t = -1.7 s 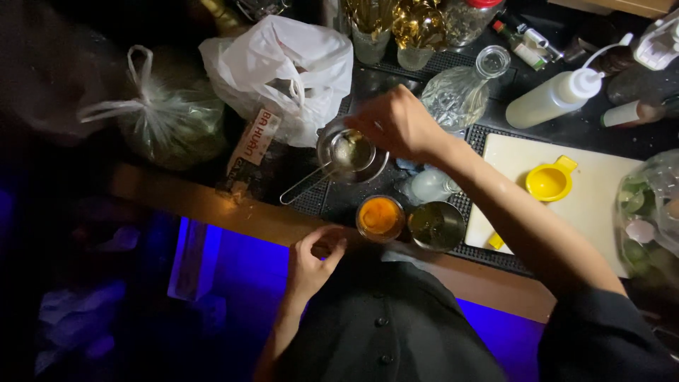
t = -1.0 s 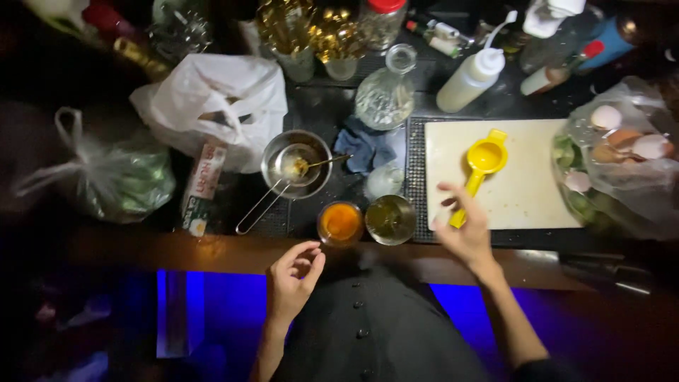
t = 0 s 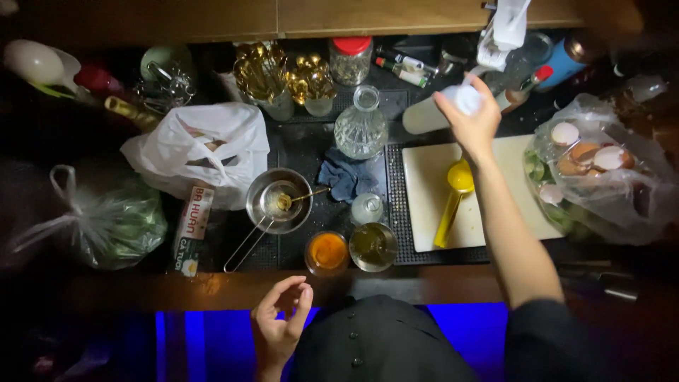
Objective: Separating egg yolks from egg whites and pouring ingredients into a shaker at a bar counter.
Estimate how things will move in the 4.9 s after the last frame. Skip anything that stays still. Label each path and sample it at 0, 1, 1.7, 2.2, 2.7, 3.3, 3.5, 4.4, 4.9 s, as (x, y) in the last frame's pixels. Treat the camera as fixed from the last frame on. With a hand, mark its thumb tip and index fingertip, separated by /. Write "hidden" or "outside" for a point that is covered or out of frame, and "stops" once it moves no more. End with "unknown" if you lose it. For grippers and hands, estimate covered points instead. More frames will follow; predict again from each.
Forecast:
translucent plastic squeeze bottle: (437, 110) (413, 337) outside outside (272, 311) (363, 266) (367, 268) (370, 270) (372, 271)
white nozzle cap: (467, 98) (568, 282) (474, 290) (470, 299) (470, 299) hidden hidden hidden hidden
steel shaker tin: (372, 246) (372, 246) (372, 246) (378, 250) (418, 257) (464, 276) stops
left hand: (308, 290)/(305, 277) (407, 355)/(411, 310) outside/(391, 372) (370, 361)/(357, 337) (312, 331)/(290, 259) (364, 292)/(345, 251) (367, 294)/(349, 251) stops
right hand: (439, 100)/(465, 77) (575, 287)/(531, 253) (460, 286)/(492, 280) (362, 278)/(389, 227) (411, 279)/(425, 252) (480, 249)/(493, 239) (473, 249)/(484, 238) (446, 272)/(478, 248) (446, 279)/(478, 249)

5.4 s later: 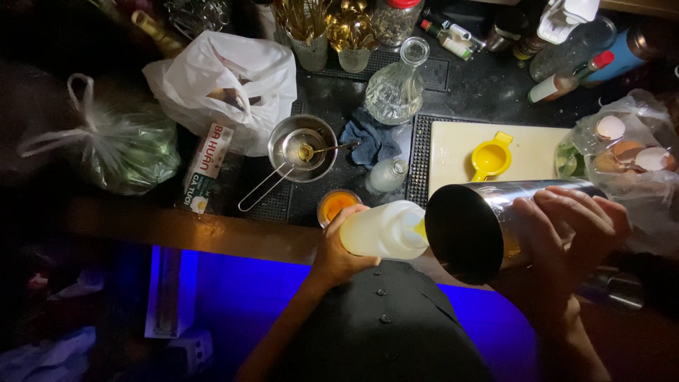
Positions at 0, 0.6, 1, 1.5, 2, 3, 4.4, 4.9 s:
steel shaker tin: (507, 228) (505, 225) (510, 225) (512, 226) (517, 225) (507, 222) (522, 220) (533, 219)
right hand: (470, 241)/(519, 202) (496, 208)/(537, 173) (492, 179)/(515, 156) (484, 175)/(505, 153) (505, 169)/(527, 146) (467, 237)/(500, 206) (499, 248)/(498, 223) (496, 255)/(478, 229)

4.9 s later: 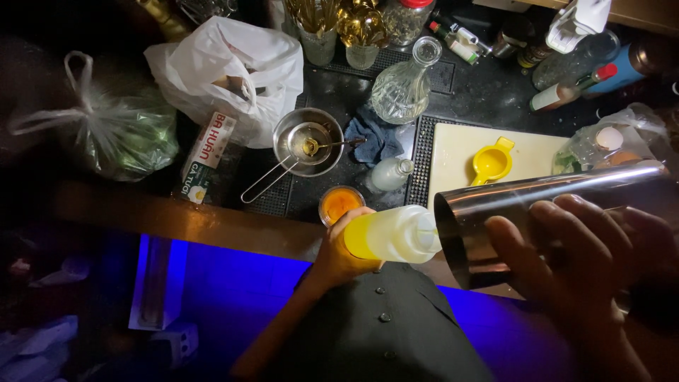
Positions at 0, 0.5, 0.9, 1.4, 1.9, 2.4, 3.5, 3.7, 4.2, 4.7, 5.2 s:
translucent plastic squeeze bottle: (392, 235) (391, 234) (388, 233) (278, 275) (202, 246) (226, 217) (229, 200) (216, 231) (156, 238) (161, 221) (161, 221)
steel shaker tin: (550, 225) (547, 220) (482, 214) (449, 211) (428, 214) (408, 218) (398, 219) (395, 214) stops
clear egg carton with printed label: (208, 157) (208, 157) (208, 157) (208, 157) (208, 157) (208, 157) (208, 157) (208, 157) (208, 157) (208, 157) (170, 150)
left hand: (385, 258)/(374, 214) (387, 256)/(377, 214) (386, 258)/(373, 213) (296, 289)/(250, 241) (242, 244)/(203, 231) (249, 203)/(211, 203) (252, 192)/(208, 189) (236, 218)/(189, 219) (171, 221)/(138, 234) (213, 224)/(210, 224) (198, 139)/(189, 130)
right hand: (503, 260)/(489, 233) (508, 247)/(481, 226) (455, 244)/(512, 175) (456, 234)/(469, 195) unknown

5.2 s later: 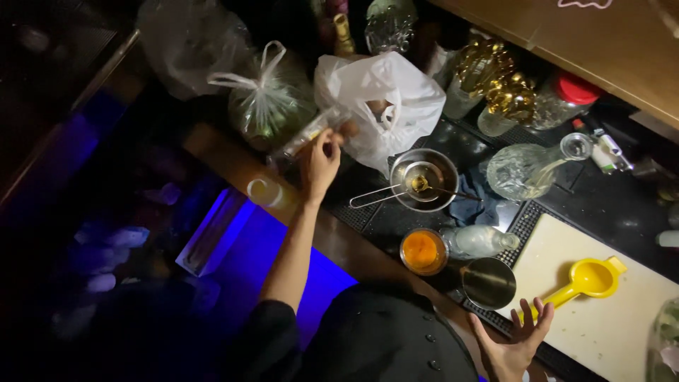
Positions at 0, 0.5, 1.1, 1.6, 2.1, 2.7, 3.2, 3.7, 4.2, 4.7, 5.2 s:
brown egg: hidden (335, 137) (369, 138) (554, 305) (535, 287) (511, 276) (523, 271) (500, 280) (500, 278) (494, 269) (503, 282)
clear egg carton with printed label: (308, 141) (325, 154) stops
left hand: (336, 142)/(332, 132) (339, 137)/(330, 129) (392, 172)/(387, 160) (503, 308)/(517, 266) (493, 300)/(499, 254) (508, 275)/(507, 267) (520, 279)/(519, 261) (496, 285)/(497, 268) (496, 287)/(498, 265) (489, 275)/(488, 256) (500, 286)/(496, 273)
right hand: (474, 319)/(550, 304) (493, 317)/(580, 308) (531, 314)/(584, 307) (531, 297)/(542, 279) (517, 280)/(545, 267) (522, 282)/(507, 263) (530, 285)/(526, 258) (503, 291)/(508, 267) (506, 292)/(512, 267) (495, 283)/(510, 262) (503, 297)/(512, 272)

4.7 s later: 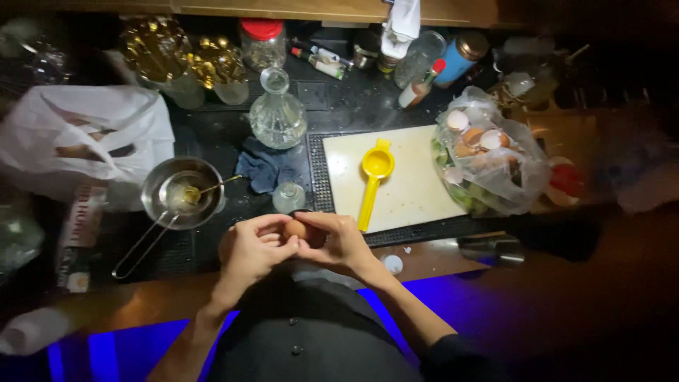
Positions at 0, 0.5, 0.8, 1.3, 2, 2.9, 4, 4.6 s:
brown egg: (296, 230) (310, 234) (313, 235) (314, 236) (311, 239) (332, 233) (335, 232) (328, 230)
left hand: (297, 238)/(291, 220) (308, 241)/(304, 230) (303, 240)/(303, 226) (288, 239)/(300, 226) (293, 242)/(296, 227) (289, 243)/(284, 223) (278, 242)/(286, 222) (298, 253)/(291, 224)
right hand: (299, 245)/(299, 217) (317, 247)/(314, 219) (323, 247)/(318, 219) (329, 244)/(321, 219) (325, 250)/(323, 225) (344, 248)/(344, 218) stops

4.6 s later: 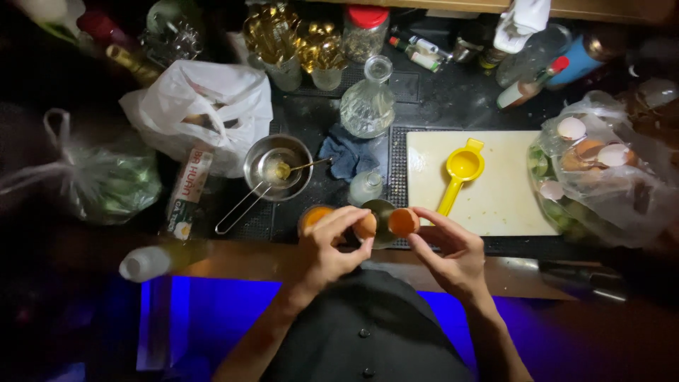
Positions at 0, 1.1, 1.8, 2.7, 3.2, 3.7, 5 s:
brown egg: (401, 222) (384, 229) (380, 228) (383, 232) (402, 227) (385, 218) (513, 205)
left hand: (369, 238)/(367, 210) (371, 239)/(376, 218) (362, 237)/(367, 214) (369, 245)/(366, 219) (357, 240)/(358, 218) (346, 238)/(351, 218) (392, 243)/(393, 220)
right hand: (412, 239)/(416, 209) (397, 243)/(400, 217) (400, 249)/(403, 221) (396, 244)/(397, 224) (417, 237)/(418, 218) (402, 222)/(399, 204) (515, 207)/(504, 191)

